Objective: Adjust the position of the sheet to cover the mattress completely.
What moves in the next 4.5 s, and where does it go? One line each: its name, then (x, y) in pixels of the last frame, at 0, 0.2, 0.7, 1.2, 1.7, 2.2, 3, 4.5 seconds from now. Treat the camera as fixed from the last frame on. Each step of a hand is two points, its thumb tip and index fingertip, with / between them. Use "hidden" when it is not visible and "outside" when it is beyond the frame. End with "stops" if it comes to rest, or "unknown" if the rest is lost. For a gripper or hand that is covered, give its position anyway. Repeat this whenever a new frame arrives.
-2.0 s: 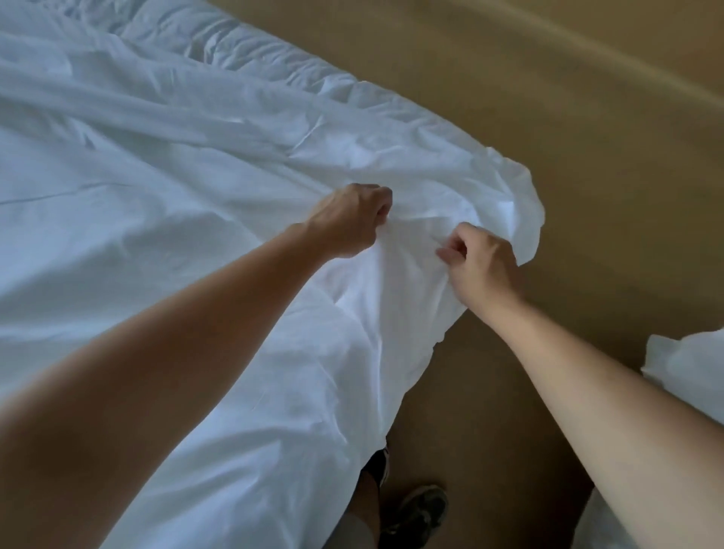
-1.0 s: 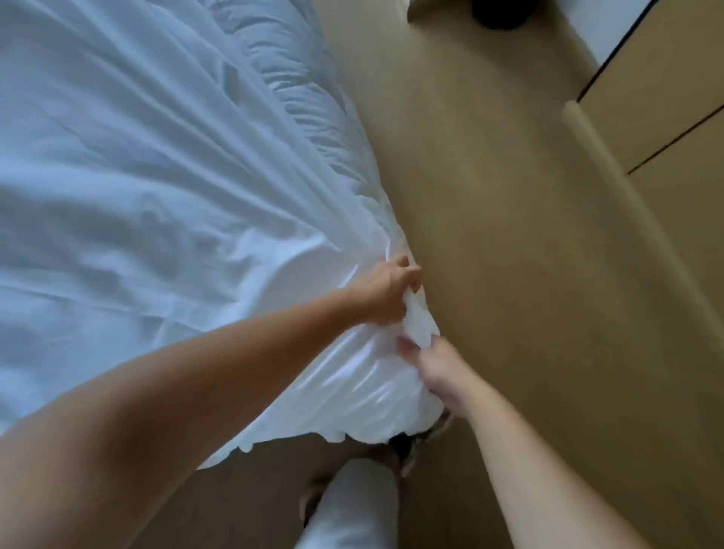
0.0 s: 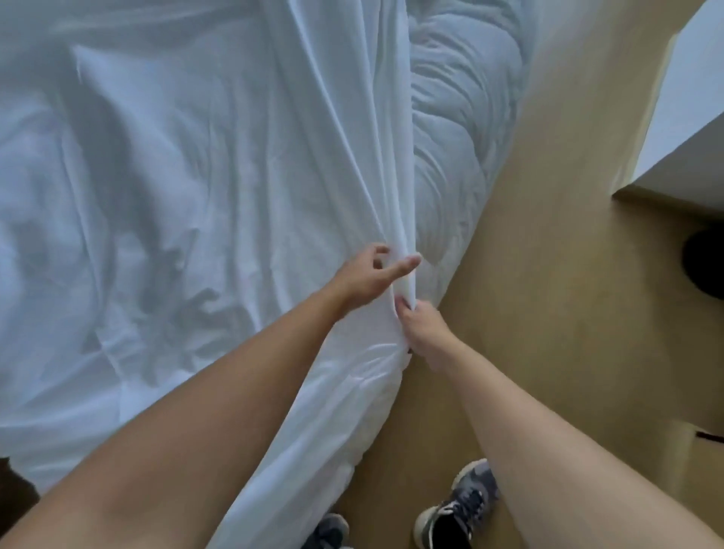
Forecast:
thin white sheet: (198, 226) (244, 174) (294, 47) outside outside outside outside outside
left hand: (416, 262)/(389, 254) (437, 258)/(434, 259) (493, 120)/(482, 119) (529, 26)/(504, 41) outside outside outside outside
right hand: (393, 294)/(385, 311) (424, 306)/(417, 299) (470, 85)/(464, 98) outside outside outside outside outside

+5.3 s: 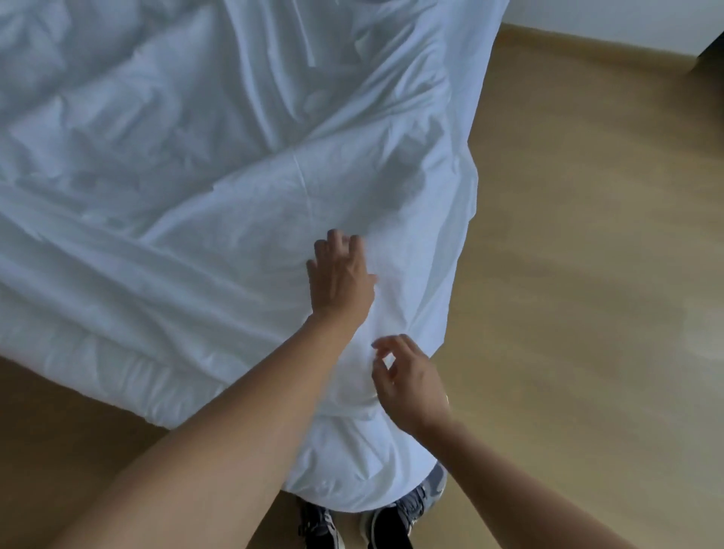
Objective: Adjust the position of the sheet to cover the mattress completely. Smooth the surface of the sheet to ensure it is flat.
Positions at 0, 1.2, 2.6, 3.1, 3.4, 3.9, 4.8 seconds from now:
thin white sheet: (238, 181) (249, 140) (279, 137) (274, 129) (264, 134) (270, 146) (260, 222)
left hand: (362, 272)/(356, 255) (390, 294)/(390, 290) (446, 266)/(424, 275) (445, 308)/(422, 316) (407, 308)/(383, 261) (361, 240)/(349, 235) (360, 388)/(339, 412)
right hand: (379, 359)/(373, 347) (373, 370)/(394, 379) (472, 293)/(446, 321) (457, 244)/(461, 286) (433, 293)/(426, 326) (366, 249)/(365, 264) (368, 374)/(377, 372)

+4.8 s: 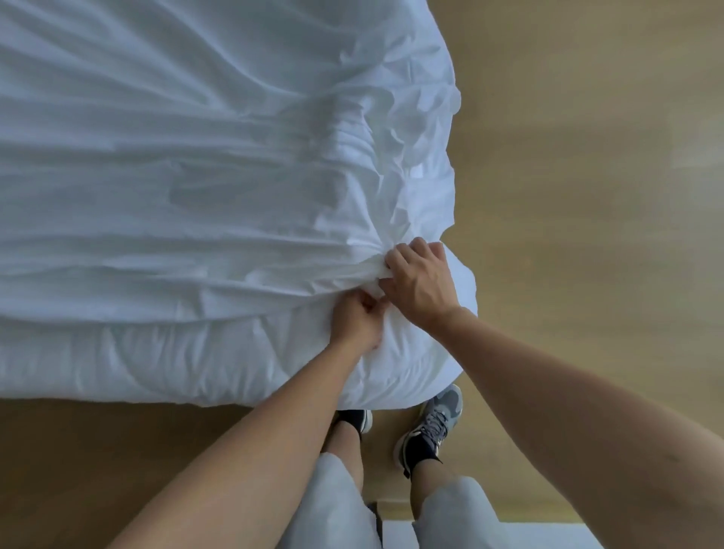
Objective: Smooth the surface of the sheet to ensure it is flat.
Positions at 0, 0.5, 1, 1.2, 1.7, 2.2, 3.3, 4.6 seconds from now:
thin white sheet: (226, 153) (238, 156) (221, 148) (228, 148) (229, 125) (228, 116) (94, 83) outside
white quilted duvet: (226, 362) (226, 362) (226, 362) (226, 362) (330, 345) (340, 346) (213, 309) outside
left hand: (391, 295)/(379, 323) (377, 279)/(368, 309) (367, 263)/(361, 296) (363, 270)/(362, 303) (306, 233)/(305, 256) (303, 240)/(319, 252) (116, 189)/(103, 211) (243, 89)/(205, 53)
right hand: (394, 278)/(403, 272) (448, 236)/(451, 228) (368, 236)/(381, 205) (370, 212)/(390, 199) (418, 253)/(414, 249) (396, 267)/(405, 281) (199, 223)/(233, 211) (262, 35)/(257, 43)

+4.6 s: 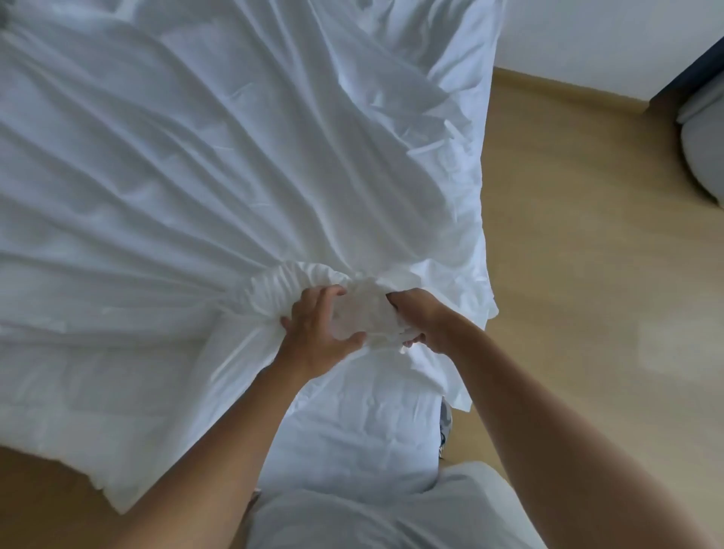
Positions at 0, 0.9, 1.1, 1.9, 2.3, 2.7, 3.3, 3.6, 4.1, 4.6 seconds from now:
thin white sheet: (249, 164) (238, 154) (214, 153) (181, 130) (204, 144) (208, 149) (230, 151) (247, 138) (279, 137) (272, 135)
white quilted duvet: (198, 391) (163, 381) (135, 391) (93, 388) stops
left hand: (366, 336)/(344, 292) (325, 301)/(311, 277) (300, 296)/(288, 279) (337, 328)/(327, 302) (346, 336)/(339, 340) (364, 350)/(348, 345) (350, 357)/(370, 356) (387, 347)/(391, 341) (350, 303)/(365, 286) (344, 297)/(360, 291)
right hand: (389, 307)/(387, 320) (399, 334)/(383, 320) (346, 317)/(333, 316) (338, 265)/(315, 271) (359, 254)/(344, 265) (366, 270)/(361, 273) (374, 272)/(394, 281) (383, 353)/(379, 366) (509, 314)/(506, 311) (371, 372)/(383, 348)

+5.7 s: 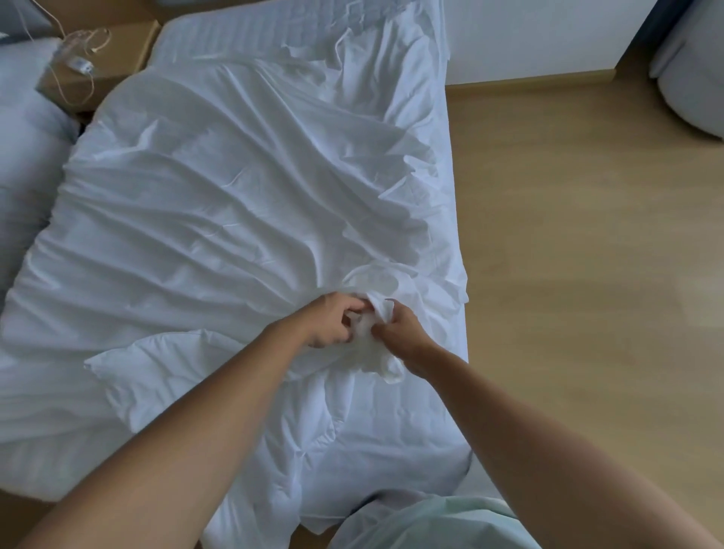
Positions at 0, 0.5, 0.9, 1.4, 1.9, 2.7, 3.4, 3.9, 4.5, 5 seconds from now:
thin white sheet: (243, 215) (238, 209) (217, 211) (215, 214) (218, 214) (221, 211) (217, 211) (214, 215) (205, 220) (215, 208)
left hand: (345, 337)/(376, 312) (359, 323)/(345, 323) (357, 371)/(362, 360) (349, 349)/(345, 317) (369, 352)/(350, 336) (325, 317)/(327, 317) (334, 327)/(333, 334) (358, 336)/(348, 336) (317, 307)/(323, 296) (348, 318)/(332, 298)
right hand: (376, 331)/(366, 310) (382, 315)/(399, 327) (383, 319)/(380, 314) (356, 300)/(345, 313) (359, 306)/(346, 318) (371, 306)/(367, 314) (374, 333)/(360, 323) (347, 322)/(354, 318) (350, 318)/(353, 328) (367, 314)/(360, 317)

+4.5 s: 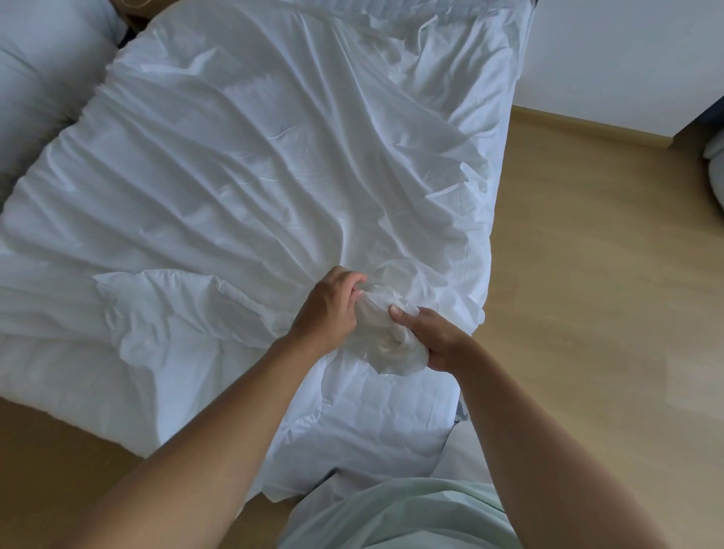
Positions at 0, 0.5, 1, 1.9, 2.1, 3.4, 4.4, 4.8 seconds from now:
thin white sheet: (266, 170) (278, 161) (277, 162) (283, 159) (282, 159) (286, 155) (282, 159) (271, 156)
left hand: (352, 290)/(359, 281) (379, 310)/(367, 285) (357, 282)/(362, 282) (385, 318)/(371, 302) (380, 309)/(367, 312) (395, 325)/(394, 310) (363, 295)/(362, 299) (364, 280)/(359, 291)
right hand: (382, 311)/(376, 320) (395, 311)/(387, 312) (381, 320)/(379, 313) (402, 298)/(378, 301) (401, 295)/(378, 299) (406, 326)/(383, 305) (402, 286)/(388, 288) (400, 297)/(384, 289)

